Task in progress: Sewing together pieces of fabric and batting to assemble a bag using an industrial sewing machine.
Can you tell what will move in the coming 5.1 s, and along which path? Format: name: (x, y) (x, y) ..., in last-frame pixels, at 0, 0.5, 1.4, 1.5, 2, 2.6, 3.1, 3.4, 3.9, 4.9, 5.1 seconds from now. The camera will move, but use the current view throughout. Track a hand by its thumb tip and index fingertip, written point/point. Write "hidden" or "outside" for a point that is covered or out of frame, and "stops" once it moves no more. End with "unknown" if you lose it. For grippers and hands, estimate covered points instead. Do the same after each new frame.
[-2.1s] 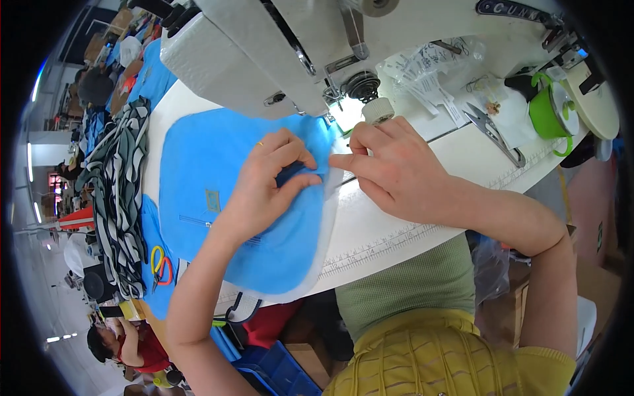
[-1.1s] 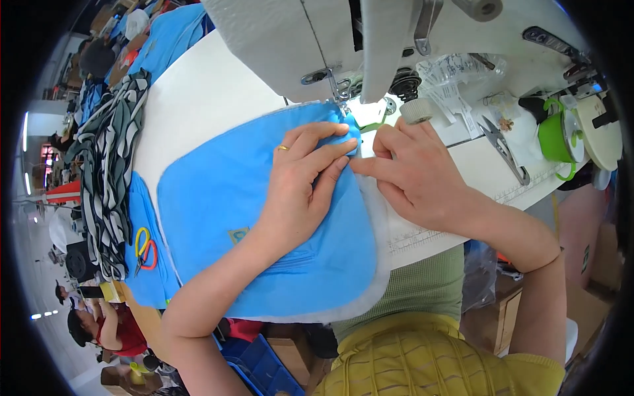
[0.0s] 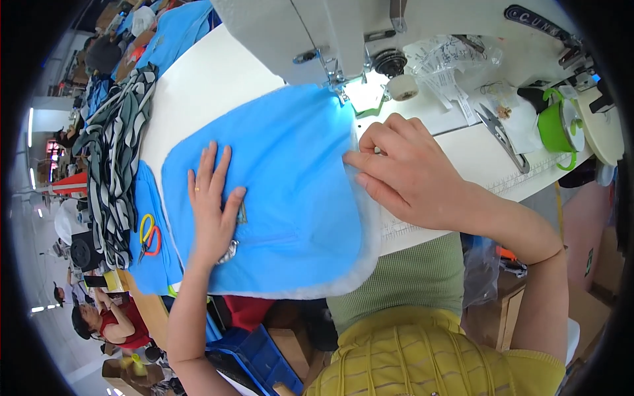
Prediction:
left hand: (239, 184)/(229, 149) (317, 163)/(318, 150) (345, 158)/(353, 139) (348, 158)/(355, 138) (340, 167)/(346, 135) (270, 194)/(261, 165) (278, 198)/(282, 205) (277, 193)/(281, 197) (246, 167)/(251, 177) (339, 163)/(346, 141) (342, 163)/(351, 145)
right hand: (373, 180)/(353, 163) (363, 193)/(353, 153) (371, 207)/(366, 187) (375, 207)/(370, 187) (383, 192)/(369, 168) (372, 262)/(363, 227) (355, 245)/(344, 205) (368, 216)/(367, 196) (363, 201)/(340, 172) (366, 229)/(349, 205) (369, 229)/(354, 206)

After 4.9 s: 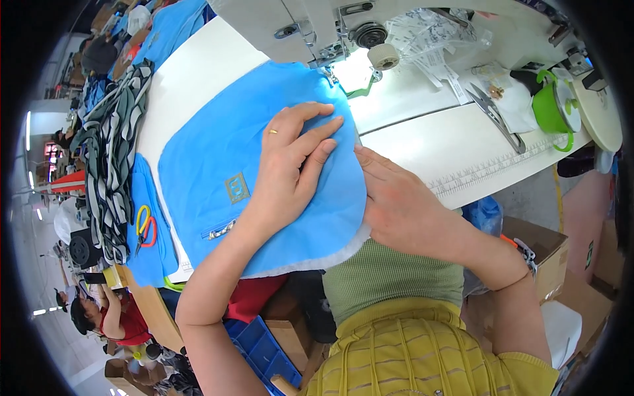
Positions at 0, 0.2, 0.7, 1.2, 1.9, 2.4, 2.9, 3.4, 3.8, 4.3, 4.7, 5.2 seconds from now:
blue padded bag panel with zipper and handle: (263, 170) (263, 169) (261, 170) (258, 157) (257, 153) (259, 149) (261, 152) (252, 152) (251, 151) (256, 150) stops
small white label: hidden hidden hidden hidden hidden hidden (455, 76) (355, 125) (318, 97) (328, 105) (334, 92) (328, 86)
left hand: (329, 144)/(336, 123) (332, 145)/(341, 127) (335, 154)/(346, 129) (330, 130)/(340, 107) (195, 147)/(183, 126) (326, 160)/(337, 126) (325, 158)/(335, 130) (360, 133)/(350, 111) (308, 97)/(304, 90) (312, 112)/(322, 105) (321, 118)/(331, 99) (327, 121)/(328, 97)
right hand: (359, 212)/(341, 188) (362, 212)/(346, 188) (379, 220)/(365, 194) (375, 200)/(361, 170) (367, 208)/(352, 175) (366, 203)/(357, 175) (459, 89)/(467, 89) (379, 134)/(382, 137) (359, 133)/(353, 113) (357, 146)/(347, 118) (360, 150)/(343, 116) (365, 148)/(343, 117)

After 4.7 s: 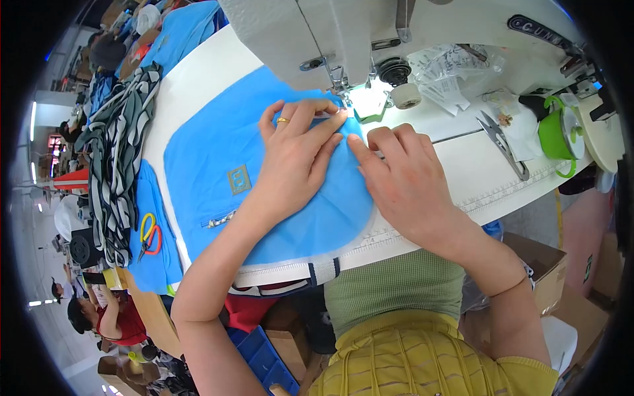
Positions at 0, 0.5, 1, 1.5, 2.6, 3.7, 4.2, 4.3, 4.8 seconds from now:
blue padded bag panel with zipper and handle: (267, 168) (268, 168) (268, 168) (268, 169) (269, 171) (260, 154) (261, 149) (263, 151) (248, 143)
small white label: (347, 113) (341, 107) hidden hidden (321, 101) hidden (305, 73) (308, 73) hidden
left hand: (332, 139)/(344, 120) (338, 143)/(340, 118) (339, 143)/(340, 117) (345, 209)/(341, 192) (345, 191)/(348, 182) (340, 156)/(352, 137) (170, 191)/(156, 184) (173, 206)/(163, 202) (161, 167)/(139, 153)
right hand: (370, 172)/(355, 139) (374, 171)/(355, 140) (377, 170)/(356, 139) (381, 167)/(366, 139) (389, 210)/(370, 187) (379, 183)/(369, 161) (383, 184)/(373, 164) (384, 182)/(375, 164) (374, 184)/(362, 160)

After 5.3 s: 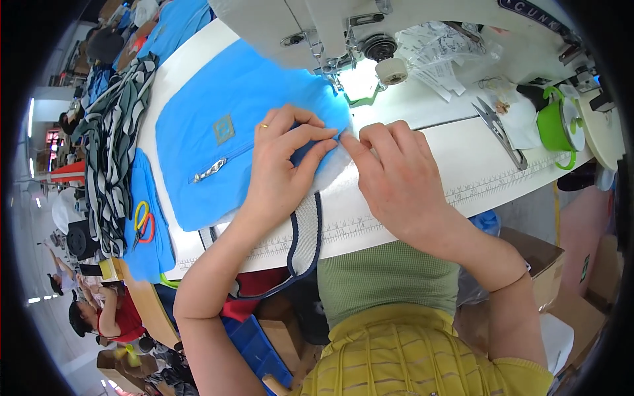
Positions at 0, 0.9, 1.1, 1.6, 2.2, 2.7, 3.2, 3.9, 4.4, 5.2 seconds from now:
blue padded bag panel with zipper and handle: (246, 134) (240, 127) (241, 128) (240, 128) (236, 133) (235, 139) (237, 145) (249, 170) (217, 159) (249, 181)
small white label: hidden hidden hidden hidden hidden hidden (252, 56) (243, 68) (230, 90) (231, 85)
left hand: (328, 149)/(327, 133) (334, 137)/(340, 117) (327, 141)/(334, 122) (327, 140)/(340, 126) (331, 127)/(337, 109) (312, 125)/(321, 112) (324, 127)/(336, 111) (300, 287)/(280, 234) (162, 219)/(158, 195) (262, 286)/(268, 273)
right hand: (368, 170)/(356, 137) (372, 150)/(349, 122) (372, 158)/(346, 128) (369, 162)/(348, 140) (367, 151)/(347, 124) (357, 155)/(337, 131) (362, 149)/(339, 127) (399, 217)/(404, 179) (301, 175)/(302, 158) (215, 263)/(207, 269)

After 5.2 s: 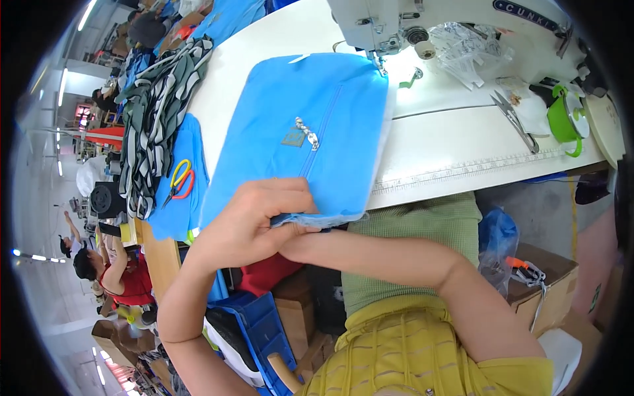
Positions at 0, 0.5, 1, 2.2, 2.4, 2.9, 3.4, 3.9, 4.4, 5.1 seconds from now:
blue padded bag panel with zipper and handle: (302, 139) (312, 152) (311, 144) (312, 141) (312, 142) (309, 140) (315, 143) (312, 144) stops
left hand: (302, 230)/(311, 217) (329, 230)/(328, 212) (360, 113)/(351, 117) (381, 132)/(372, 108) (382, 122)/(368, 107) (368, 100)/(359, 101) (381, 119)/(372, 111) (370, 123)/(363, 114) (357, 115)/(357, 115) (369, 112)/(374, 108)
right hand: (253, 216)/(242, 224) (366, 274)/(356, 279) (372, 146)/(385, 94) (382, 166)/(387, 140) (388, 155)/(393, 131) (382, 138)/(382, 108) (394, 164)/(381, 146) (384, 156)/(393, 117) (375, 150)/(380, 104) (371, 169)/(373, 134)

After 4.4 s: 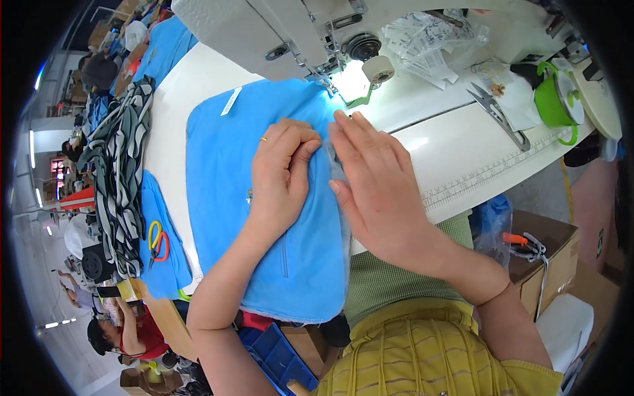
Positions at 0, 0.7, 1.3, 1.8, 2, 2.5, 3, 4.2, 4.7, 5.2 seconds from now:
blue padded bag panel with zipper and handle: (266, 196) (267, 195) (266, 193) (292, 199) (291, 200) (290, 200) (290, 192) (282, 179) stops
small white label: (231, 101) (232, 100) (230, 101) (227, 123) (226, 121) (226, 121) (223, 114) (218, 101) stops
left hand: (312, 144)/(313, 145) (324, 141)/(330, 134) (327, 140)/(335, 131) (342, 140)/(343, 120) (332, 142)/(340, 125) (338, 140)/(346, 122) (336, 127)/(344, 110) (337, 134)/(347, 114) (346, 151)/(346, 140) (328, 140)/(327, 136)
right hand: (340, 184)/(335, 130) (340, 204)/(334, 164) (347, 203)/(341, 170) (376, 178)/(365, 156) (374, 181)/(360, 158) (376, 183)/(360, 157) (380, 174)/(356, 142) (371, 176)/(358, 143) (375, 190)/(369, 175) (377, 199)/(360, 182)

